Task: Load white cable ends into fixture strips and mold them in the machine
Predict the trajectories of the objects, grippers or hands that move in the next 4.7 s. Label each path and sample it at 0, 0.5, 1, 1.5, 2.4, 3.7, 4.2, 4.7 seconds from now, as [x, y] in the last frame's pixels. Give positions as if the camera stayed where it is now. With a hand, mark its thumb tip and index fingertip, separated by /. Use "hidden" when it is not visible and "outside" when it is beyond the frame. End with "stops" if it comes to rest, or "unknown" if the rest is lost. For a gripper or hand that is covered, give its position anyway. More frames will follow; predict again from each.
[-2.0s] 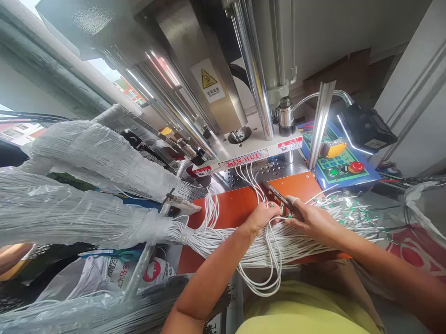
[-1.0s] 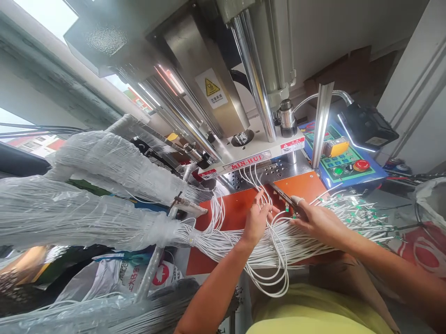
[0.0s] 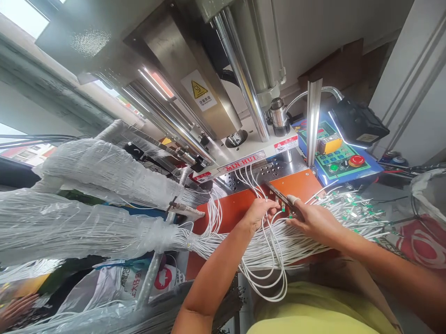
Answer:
bunch of white cables: [250, 183] [250, 183] [250, 183] [250, 183] [250, 183] [235, 182] [237, 178] [242, 173]
bunch of white cables: [272, 237] [273, 234] [273, 235] [273, 236] [272, 232] [259, 220] stops
left hand: [281, 205]/[280, 209] [280, 204]/[278, 205] [280, 204]/[278, 206] [276, 199]/[272, 198] [268, 198]/[273, 202] [250, 188]/[247, 188] [248, 172]/[250, 174] [249, 168]/[249, 169]
right hand: [290, 217]/[289, 200] [291, 218]/[288, 198] [291, 218]/[289, 201] [291, 219]/[287, 201] [288, 216]/[287, 200] [267, 188]/[270, 182] [232, 159]/[238, 160] [437, 178]/[426, 192]

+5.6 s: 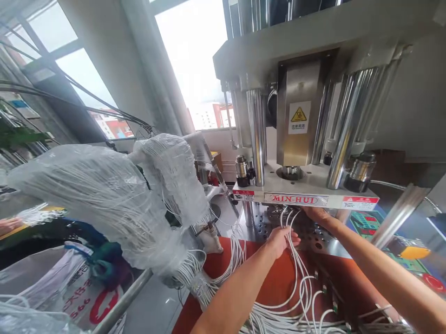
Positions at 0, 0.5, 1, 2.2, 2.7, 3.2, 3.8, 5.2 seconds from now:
metal fixture strip: [339, 296] [339, 296] [339, 296] [336, 284] hidden hidden hidden hidden
bunch of white cables: [289, 232] [292, 240] [218, 196] [240, 238] hidden hidden hidden hidden
bunch of white cables: [309, 299] [309, 299] [309, 299] [319, 309] [292, 234] [294, 235] [297, 234] [299, 238]
left hand: [290, 226]/[292, 230] [295, 242]/[298, 258] [215, 198]/[205, 200] [306, 266]/[313, 256] [278, 209]/[273, 203] [277, 202]/[279, 198] [287, 217]/[290, 211] [285, 221]/[290, 212]

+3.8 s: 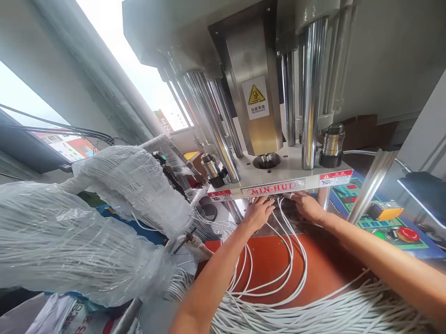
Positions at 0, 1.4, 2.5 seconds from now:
left hand: [272, 207]/[275, 200] [271, 211]/[275, 201] [260, 214]/[260, 201]
right hand: [298, 202]/[286, 197] [305, 205]/[289, 192] [282, 201]/[267, 194]

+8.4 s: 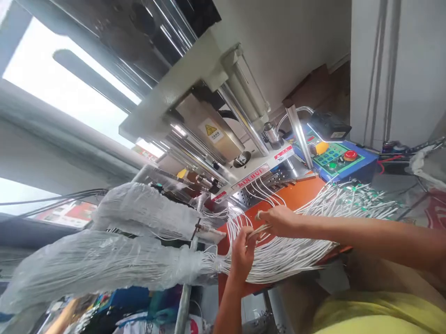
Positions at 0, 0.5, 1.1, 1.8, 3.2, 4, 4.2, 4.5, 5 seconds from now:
metal fixture strip: [291, 182] [291, 182] [291, 182] [291, 182] [291, 182] [291, 182] [291, 179] [291, 181] [295, 196]
bunch of white cables: [259, 230] [260, 233] [258, 241] [264, 242] [293, 236] [290, 236] [285, 233] [280, 231] [290, 227]
left hand: [254, 235]/[255, 237] [249, 249]/[254, 245] [257, 245]/[260, 242] [261, 250]/[265, 246] [301, 226]/[310, 227] [298, 216]/[299, 220] [290, 215]/[287, 217] [287, 215]/[286, 215] [299, 215]/[299, 214]
right hand: [267, 228]/[259, 220] [320, 165]/[321, 166] [271, 229]/[263, 226] unknown

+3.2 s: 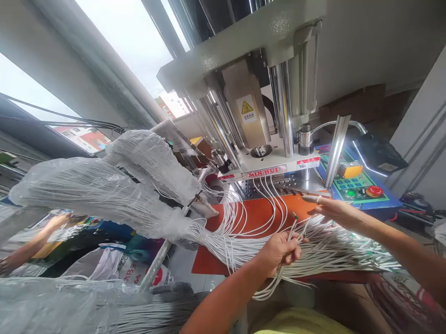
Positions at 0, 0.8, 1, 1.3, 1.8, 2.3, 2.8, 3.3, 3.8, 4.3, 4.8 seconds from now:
metal fixture strip: [304, 192] [304, 192] [302, 189] [300, 191] [301, 208] [303, 208] [301, 209] [300, 209] stops
bunch of white cables: [287, 245] [282, 243] [278, 237] [274, 234] [285, 235] [290, 234] [289, 232] [285, 232] [283, 235] [282, 237] [284, 238]
left hand: [300, 239]/[307, 243] [299, 228]/[297, 231] [291, 224]/[285, 224] [287, 222]/[285, 221] [299, 228]/[300, 226] [301, 228]/[304, 225] [299, 227]/[302, 224] [302, 224]/[301, 223] [293, 216]/[289, 212] [296, 220]/[295, 220] [296, 218]/[296, 217]
right hand: [318, 208]/[304, 197] [300, 215]/[288, 200] [312, 195]/[305, 187] [314, 194]/[308, 192] [310, 222]/[305, 221] [310, 220]/[304, 215] [310, 219]/[305, 215] [305, 226]/[304, 212] [302, 224]/[302, 213] [302, 224]/[303, 214] [302, 223]/[302, 210]

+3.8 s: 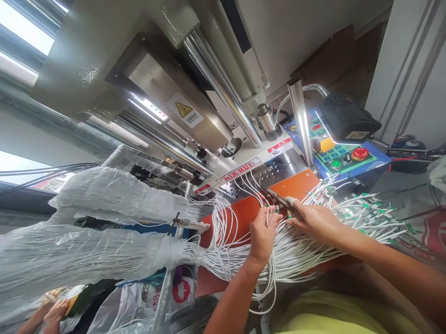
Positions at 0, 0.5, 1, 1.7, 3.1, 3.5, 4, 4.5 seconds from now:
left hand: [277, 213]/[275, 208] [282, 216]/[282, 215] [282, 213]/[282, 212] [264, 204]/[265, 196] [277, 206]/[276, 202] [270, 201]/[264, 200] [268, 204]/[271, 204] [267, 202]/[270, 202]

